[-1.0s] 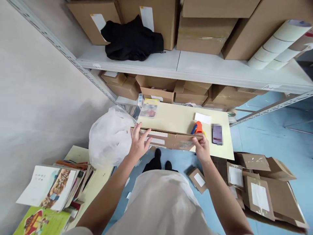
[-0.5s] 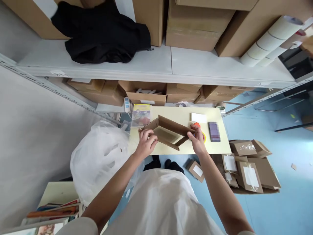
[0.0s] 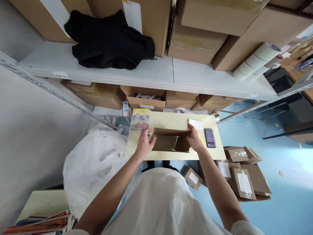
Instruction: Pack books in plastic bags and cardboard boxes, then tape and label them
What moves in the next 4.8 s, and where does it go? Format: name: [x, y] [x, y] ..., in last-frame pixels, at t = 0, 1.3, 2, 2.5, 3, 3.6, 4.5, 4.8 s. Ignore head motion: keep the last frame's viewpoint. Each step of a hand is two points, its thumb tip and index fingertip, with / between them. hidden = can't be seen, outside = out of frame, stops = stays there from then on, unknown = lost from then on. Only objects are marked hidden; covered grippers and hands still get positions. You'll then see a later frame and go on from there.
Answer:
small brown cardboard box: [170, 140] [173, 138] [171, 140] [173, 144] [174, 142] [171, 145] [170, 149] [170, 149]
blue and orange tape dispenser: [196, 137] [196, 137] [196, 137] [196, 137] [196, 138] [194, 131] [185, 141] [183, 141]
left hand: [154, 138]/[153, 132] [160, 146]/[159, 143] [158, 142]/[152, 135] [167, 149]/[166, 137] [168, 149]/[168, 139] [167, 151]/[168, 142] [173, 137]/[173, 140] [159, 138]/[158, 142]
right hand: [187, 138]/[187, 124] [187, 147]/[183, 143] [183, 139]/[179, 132] [183, 146]/[181, 137] [191, 140]/[192, 139] [203, 127]/[203, 135] [189, 134]/[194, 140] [186, 135]/[195, 140]

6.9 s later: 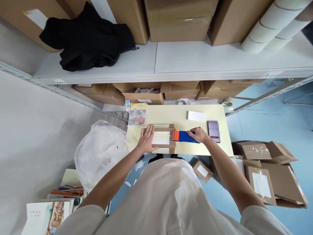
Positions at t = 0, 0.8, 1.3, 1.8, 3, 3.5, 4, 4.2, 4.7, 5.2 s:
small brown cardboard box: [161, 138] [158, 135] [159, 138] hidden [166, 140] [165, 139] [164, 137] [165, 138] [165, 136] [164, 130]
blue and orange tape dispenser: [185, 136] [183, 137] [197, 136] [200, 139] stops
left hand: [160, 147]/[155, 128] [174, 147]/[174, 136] [174, 141]/[169, 127] unknown
right hand: [186, 132]/[193, 137] [183, 133]/[187, 134] [197, 140]/[198, 141] [181, 149]/[184, 134] [180, 157]/[183, 139] [180, 135]/[182, 125] [183, 134]/[177, 130] [178, 142]/[181, 130] [175, 144]/[184, 129] [170, 141]/[183, 127]

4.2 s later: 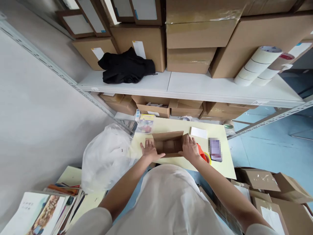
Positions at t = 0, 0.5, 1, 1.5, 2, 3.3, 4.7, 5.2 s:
small brown cardboard box: [168, 144] [168, 144] [167, 139] [168, 140] [168, 139] [165, 136] stops
book in clear plastic bag with yellow strip: [145, 124] [145, 124] [145, 124] [146, 124] [145, 122] [165, 135] stops
left hand: [164, 153]/[153, 143] [160, 155]/[152, 137] [148, 132]/[147, 128] [146, 130]/[139, 127] [143, 129]/[141, 126] [155, 131]/[161, 131] [153, 134]/[158, 130] [153, 144]/[154, 134]
right hand: [180, 152]/[183, 142] [176, 155]/[186, 141] [172, 151]/[185, 139] [173, 150]/[186, 140] [173, 150]/[185, 140] [172, 149]/[183, 136] [173, 144]/[184, 136] [176, 140]/[177, 135]

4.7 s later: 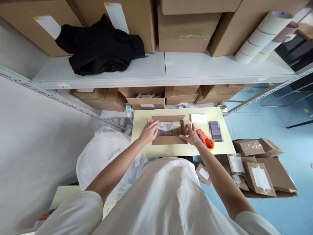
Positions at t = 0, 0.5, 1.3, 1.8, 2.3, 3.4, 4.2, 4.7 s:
blue and orange tape dispenser: [205, 140] [205, 140] [205, 140] [205, 140] [205, 140] [197, 122] [178, 124] [178, 125]
left hand: [157, 130]/[161, 125] [159, 141]/[158, 130] [154, 132]/[151, 125] [153, 132]/[153, 129] [164, 136]/[163, 124] [166, 139]/[164, 127] [166, 124]/[168, 126] [150, 128]/[150, 132]
right hand: [180, 136]/[187, 125] [182, 132]/[182, 126] [183, 131]/[182, 125] [180, 125]/[176, 121] [176, 132]/[177, 124] [204, 119]/[209, 127] [179, 118]/[187, 124] [179, 120]/[188, 124]

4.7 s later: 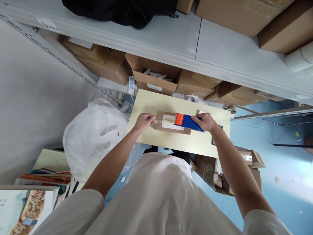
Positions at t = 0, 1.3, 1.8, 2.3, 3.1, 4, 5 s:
small brown cardboard box: [172, 123] hidden [177, 122] [178, 121] [178, 122] [176, 124] [169, 130]
blue and orange tape dispenser: [189, 122] [187, 124] [197, 124] [203, 126] [203, 127] [207, 139] [206, 141]
right hand: [192, 117]/[200, 124] [190, 118]/[197, 125] [198, 120]/[207, 127] [203, 122]/[207, 128] [197, 123]/[200, 125] [201, 144]/[201, 140] [186, 129]/[186, 125]

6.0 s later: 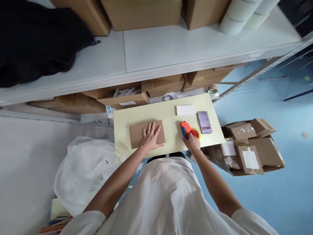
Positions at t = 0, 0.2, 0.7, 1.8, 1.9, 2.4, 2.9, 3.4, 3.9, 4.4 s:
small brown cardboard box: [147, 134] [152, 131] [162, 125] [146, 135] [147, 135] [142, 136] [149, 131] [148, 131] [149, 132] [148, 125]
blue and orange tape dispenser: [189, 131] [189, 129] [190, 129] [173, 153] [172, 153] [170, 145] [170, 126] [167, 126] [175, 153] [172, 127]
left hand: [163, 145]/[160, 127] [163, 141]/[158, 124] [185, 122]/[181, 124] [161, 129]/[163, 125] [161, 130]/[166, 123] [151, 134]/[155, 126] [155, 123]/[159, 116] [156, 125]/[158, 114] [156, 123]/[157, 112] [151, 128]/[144, 113]
right hand: [184, 138]/[188, 134] [185, 136]/[186, 134] [193, 136]/[190, 137] [171, 149]/[168, 156] [170, 149]/[167, 156] [170, 141]/[166, 142] [170, 120]/[167, 124] [167, 134]/[172, 122] [177, 158]/[174, 145] [174, 131]/[171, 122]

